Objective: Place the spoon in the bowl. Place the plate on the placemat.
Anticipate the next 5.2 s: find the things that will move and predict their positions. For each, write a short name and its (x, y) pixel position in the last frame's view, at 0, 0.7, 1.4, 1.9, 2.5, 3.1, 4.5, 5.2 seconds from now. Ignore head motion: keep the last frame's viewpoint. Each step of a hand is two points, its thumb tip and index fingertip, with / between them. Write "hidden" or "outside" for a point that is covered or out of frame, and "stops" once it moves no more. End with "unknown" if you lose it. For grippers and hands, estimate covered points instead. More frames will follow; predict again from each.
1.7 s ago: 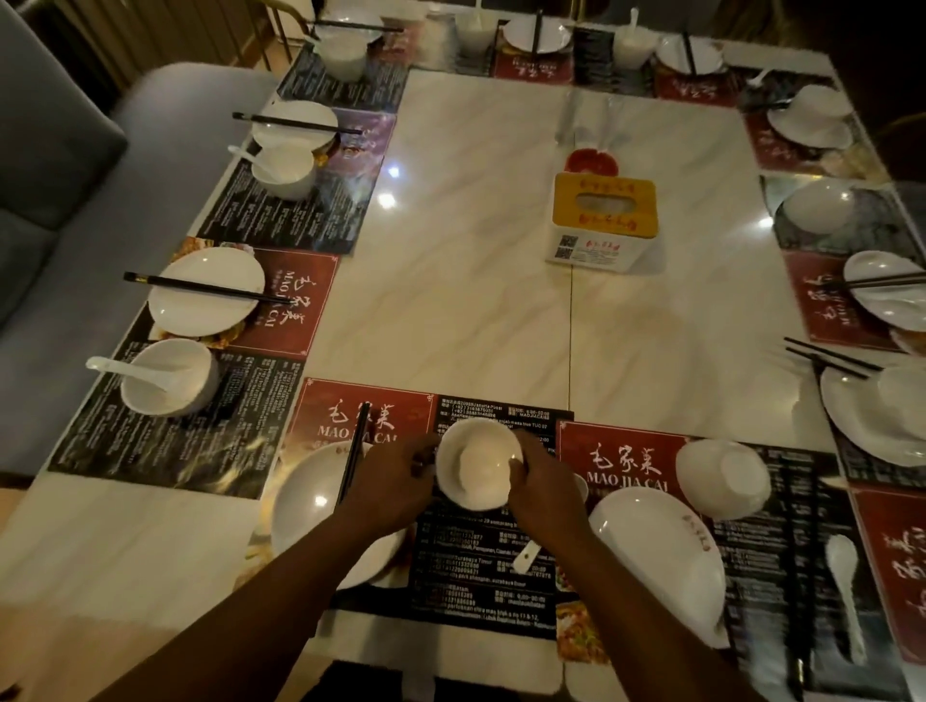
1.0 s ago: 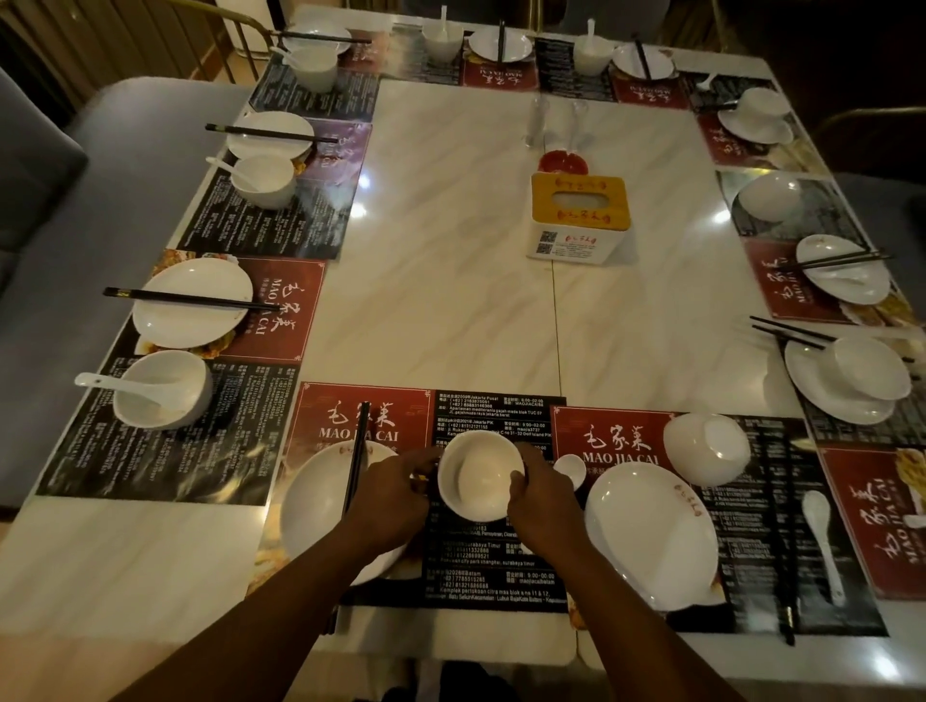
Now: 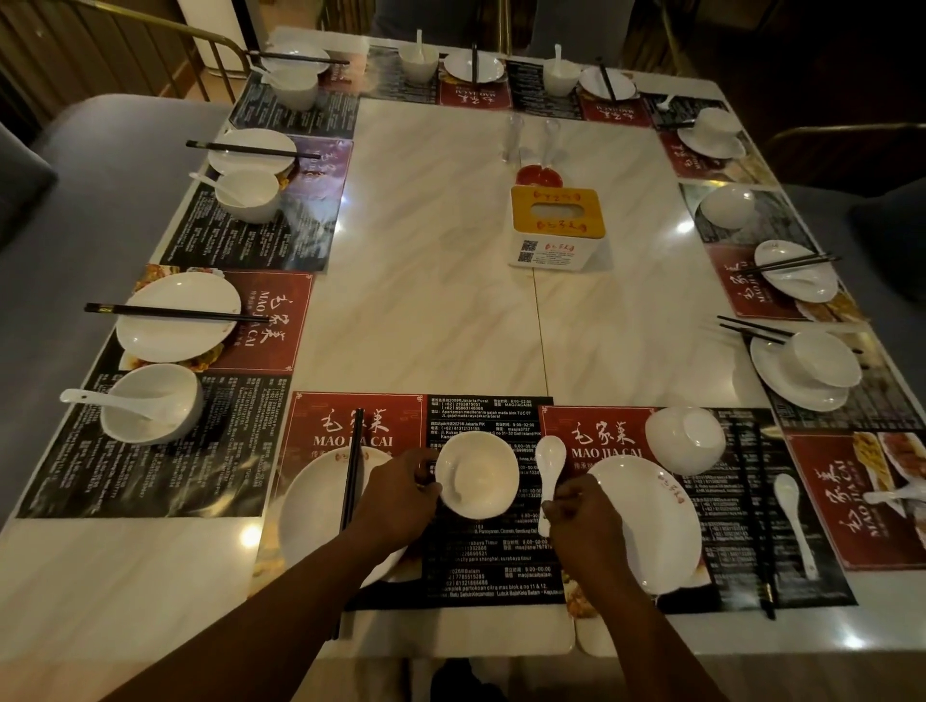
white ceramic spoon: (548, 478) (472, 497) stops
left hand: (436, 487)/(442, 457) (427, 488)/(440, 458) (436, 488)/(443, 455) (440, 494)/(440, 458) (453, 463)/(458, 439) (615, 463)/(614, 456) (603, 482)/(600, 443) (585, 529)/(580, 492)
right hand: (547, 506)/(556, 498) (483, 514)/(497, 514) (513, 492)/(517, 470) (513, 491)/(515, 466) (559, 535)/(559, 526) (736, 493)/(730, 480) (686, 550)/(690, 521) (689, 518)/(674, 495)

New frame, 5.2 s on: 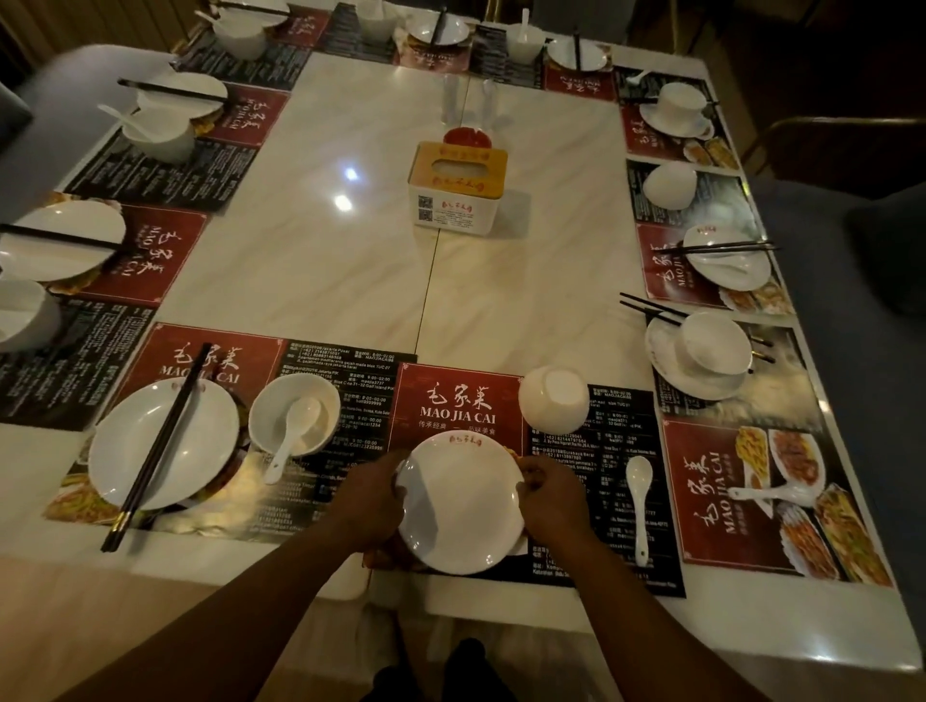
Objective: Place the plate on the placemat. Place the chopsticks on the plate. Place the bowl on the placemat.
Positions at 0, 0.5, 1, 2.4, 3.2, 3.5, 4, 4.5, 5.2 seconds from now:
black chopstick: hidden hidden hidden (581, 543) (463, 493) (459, 492) (460, 498) (462, 500) (454, 504)
left hand: (406, 484)/(415, 449) (397, 485)/(416, 452) (417, 472)/(420, 431) (451, 459)/(450, 450) (402, 466)/(407, 454) (400, 474)/(406, 453) (400, 476)/(407, 454) (398, 474)/(405, 451) (465, 426)/(471, 414)
right hand: (522, 488)/(514, 464) (521, 493)/(509, 468) (580, 509)/(584, 512) (588, 530)/(597, 505) (440, 499)/(465, 483) (439, 510)/(463, 482) (441, 515)/(464, 496) (440, 513)/(465, 498) (567, 445)/(596, 402)

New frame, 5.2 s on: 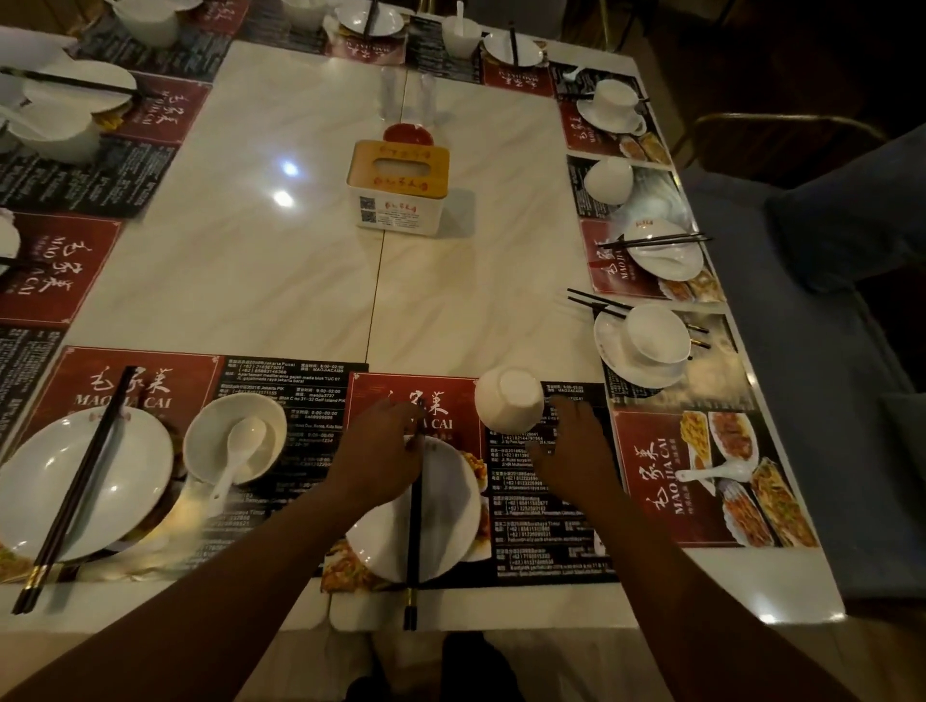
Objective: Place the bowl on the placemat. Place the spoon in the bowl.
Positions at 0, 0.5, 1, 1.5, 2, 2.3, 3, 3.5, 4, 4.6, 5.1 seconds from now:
small white bowl: (509, 400) (510, 396) (534, 420) (532, 459) stops
white ceramic spoon: (599, 490) (599, 490) (599, 490) (599, 490) (599, 490) (599, 490) (596, 490) (541, 480) stops
left hand: (421, 436)/(426, 423) (468, 423)/(481, 384) (497, 408)/(493, 423) (472, 446)/(480, 450) (454, 486)/(459, 450) (458, 490)/(462, 450) (475, 470)/(482, 439) (472, 475)/(479, 444) (469, 473)/(475, 439) (487, 461)/(509, 446) (488, 468)/(505, 453)
right hand: (525, 445)/(550, 400) (507, 434)/(506, 356) (556, 416)/(543, 386) (557, 441)/(544, 424) (524, 503)/(548, 420) (527, 498)/(547, 416) (582, 528)/(589, 525) (547, 505)/(551, 497) (542, 495)/(559, 490) (562, 461)/(560, 432) (559, 472)/(572, 463)

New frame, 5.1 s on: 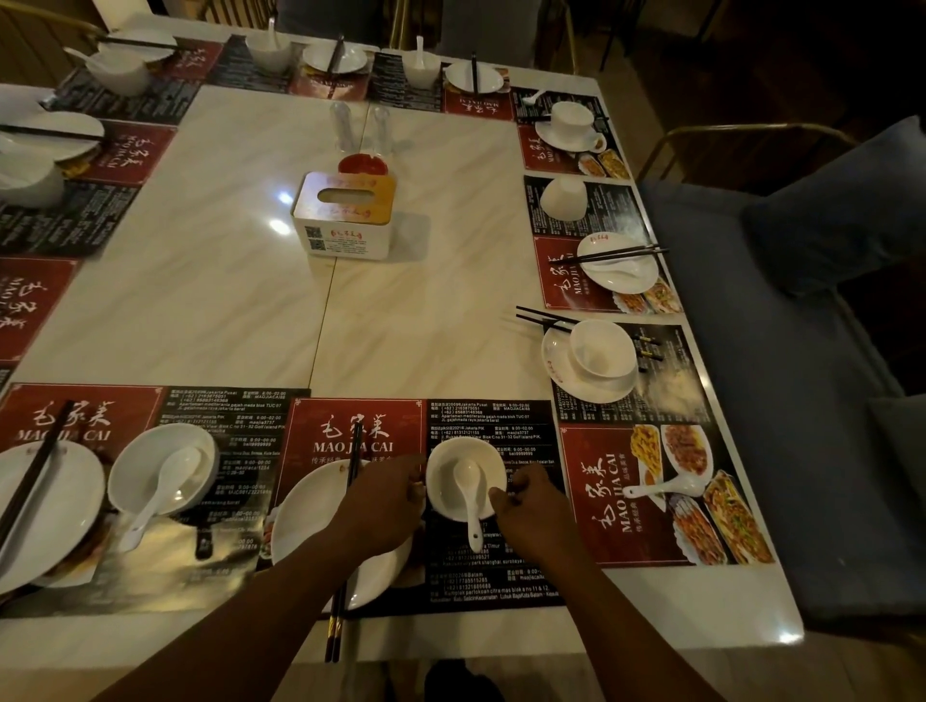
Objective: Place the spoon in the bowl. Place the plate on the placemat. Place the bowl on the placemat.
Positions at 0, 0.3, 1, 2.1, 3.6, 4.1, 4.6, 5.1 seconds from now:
white ceramic spoon: (668, 486) (668, 486) (668, 486) (674, 487) (672, 392) (683, 387) stops
small white bowl: (602, 350) (602, 350) (602, 350) (602, 350) (602, 350) (602, 350) (604, 362) (572, 426)
left hand: (418, 491)/(436, 475) (403, 494)/(418, 479) (398, 495)/(413, 472) (631, 491)/(625, 475) (696, 481)/(670, 465) (665, 420)/(662, 414) (625, 376)/(596, 374) (603, 428)/(574, 437)
right hand: (492, 492)/(506, 483) (473, 531)/(489, 516) (506, 539)/(515, 534) (732, 462)/(718, 459) (687, 386)/(673, 384) (672, 372)/(658, 364) (637, 367)/(573, 350) (599, 439)/(531, 414)

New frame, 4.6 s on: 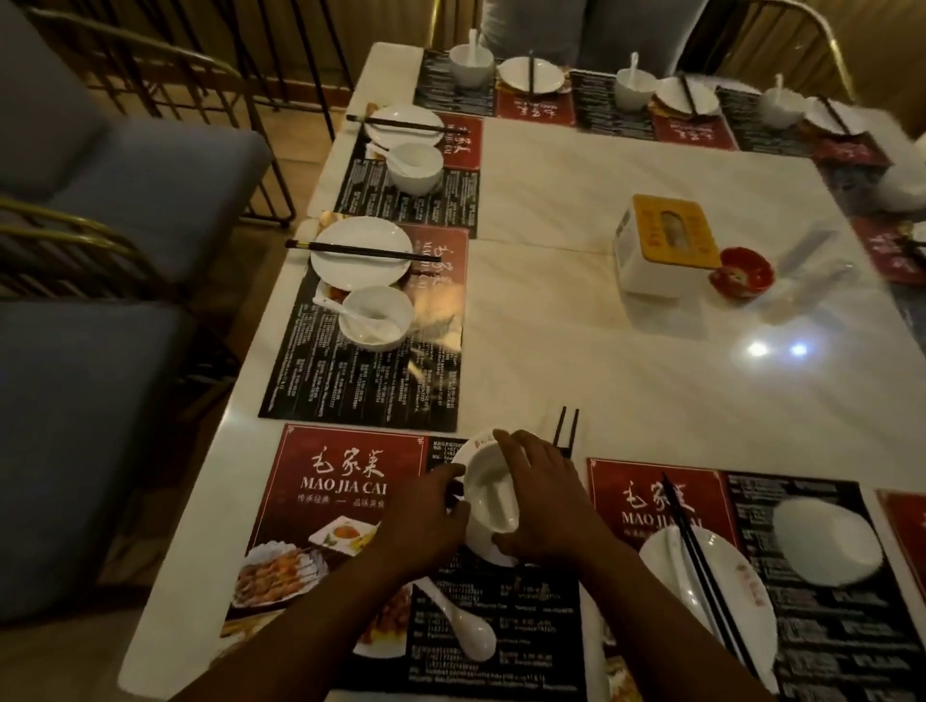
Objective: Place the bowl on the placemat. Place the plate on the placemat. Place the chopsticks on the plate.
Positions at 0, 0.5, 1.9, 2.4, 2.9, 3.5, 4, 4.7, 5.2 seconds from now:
small white bowl: (492, 485) (410, 414) (417, 412) stops
white plate with red lettering: (499, 507) (499, 507) (504, 495) (506, 493) (507, 493) (373, 572) (327, 576) (329, 574) (323, 578)
pair of black chopsticks: (564, 439) (564, 439) (558, 510) (567, 560) stops
left hand: (467, 498)/(472, 461) (395, 431)/(391, 400) (449, 512)/(450, 491) (459, 511)/(446, 483) (454, 503)/(452, 473) (306, 552)/(323, 514) (261, 557)/(276, 523) (261, 558)/(277, 525) (287, 525)/(294, 505)
right hand: (488, 541)/(499, 427) (396, 453)/(427, 371) (548, 523)/(570, 502) (555, 568)/(573, 555) (565, 509)/(571, 501) (436, 575)/(437, 537) (387, 581)/(387, 538) (394, 578)/(397, 544) (473, 572)/(467, 579)

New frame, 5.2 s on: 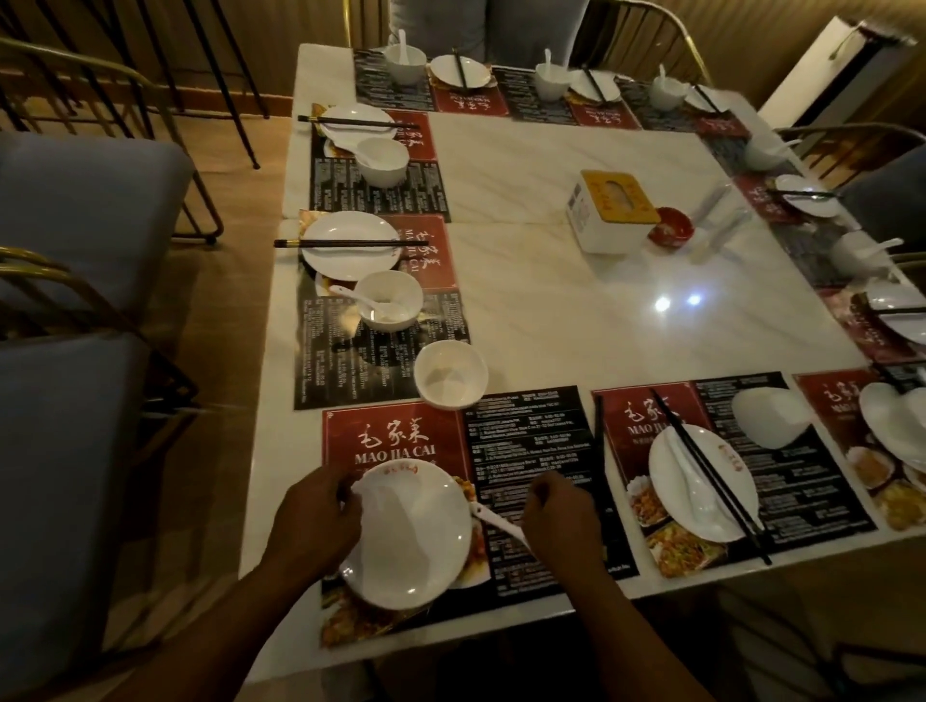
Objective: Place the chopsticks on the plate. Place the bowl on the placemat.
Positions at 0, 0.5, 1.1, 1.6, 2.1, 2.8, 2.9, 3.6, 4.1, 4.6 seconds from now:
small white bowl: (450, 373) (450, 373) (450, 373) (450, 373) (450, 373) (450, 373) (450, 373) (450, 373) (470, 392) (518, 466)
pair of black chopsticks: (599, 475) (598, 479) (522, 514) (403, 529) (399, 531) (398, 538) (397, 538) (420, 522) stops
left hand: (361, 495)/(363, 476) (428, 463)/(431, 441) (357, 497)/(361, 479) (346, 514)/(355, 482) (342, 518)/(353, 482) (342, 519)/(354, 483) (344, 518)/(353, 483) (378, 456)/(377, 430) (423, 420)/(416, 401) (474, 491)/(488, 449)
right hand: (533, 495)/(531, 501) (591, 483)/(600, 485) (511, 516)/(524, 510) (399, 531)/(411, 522) (397, 533)/(414, 517) (397, 541)/(413, 522) (397, 541)/(413, 522) (487, 400)/(495, 396) (497, 397)/(496, 382) (540, 464)/(533, 443)

